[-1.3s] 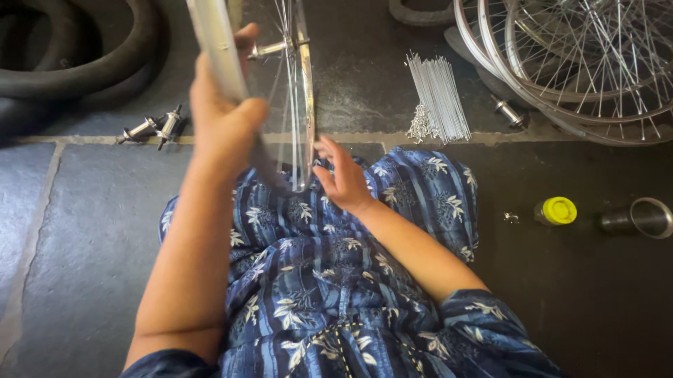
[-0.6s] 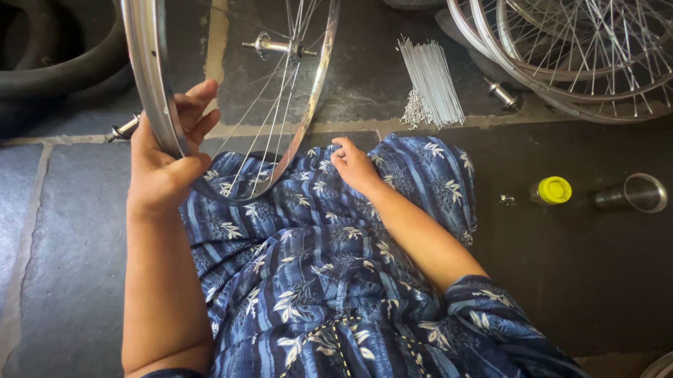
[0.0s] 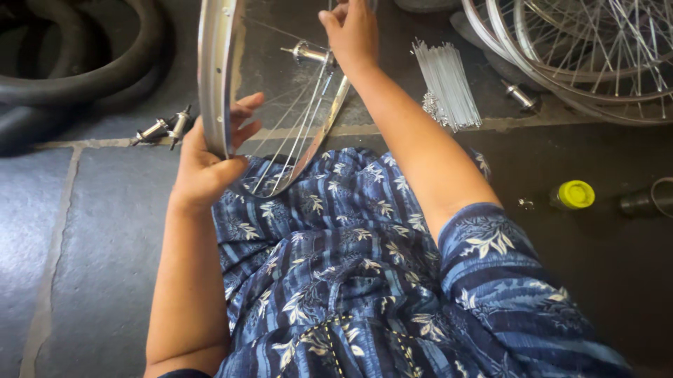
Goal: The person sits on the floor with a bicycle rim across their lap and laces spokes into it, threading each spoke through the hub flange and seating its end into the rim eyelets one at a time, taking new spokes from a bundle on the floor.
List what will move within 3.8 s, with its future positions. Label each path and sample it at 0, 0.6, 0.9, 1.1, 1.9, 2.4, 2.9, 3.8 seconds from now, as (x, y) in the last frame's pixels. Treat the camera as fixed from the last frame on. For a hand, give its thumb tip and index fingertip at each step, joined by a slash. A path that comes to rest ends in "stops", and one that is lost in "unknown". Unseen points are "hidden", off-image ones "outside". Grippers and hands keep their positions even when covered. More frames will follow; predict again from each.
silver bicycle rim with hub and spokes: (276, 58) (265, 60) (273, 59) (280, 61) (271, 65) (263, 65) (282, 57) (275, 58)
thin metal spoke: hidden hidden hidden hidden (319, 120) (273, 46) (280, 22) (264, 42)
left hand: (241, 163)/(242, 109) (234, 161)/(233, 105) (238, 162)/(237, 106) (245, 163)/(247, 109) (232, 151)/(230, 92) (235, 151)/(226, 96) (252, 163)/(253, 113) (256, 111)/(216, 43)
right hand: (325, 14)/outside (319, 27)/(332, 11) (312, 32)/(310, 17) (316, 35)/(309, 30) (322, 139)/(309, 128) (284, 62)/(264, 37) (282, 24)/(303, 41) (272, 52)/(269, 40)

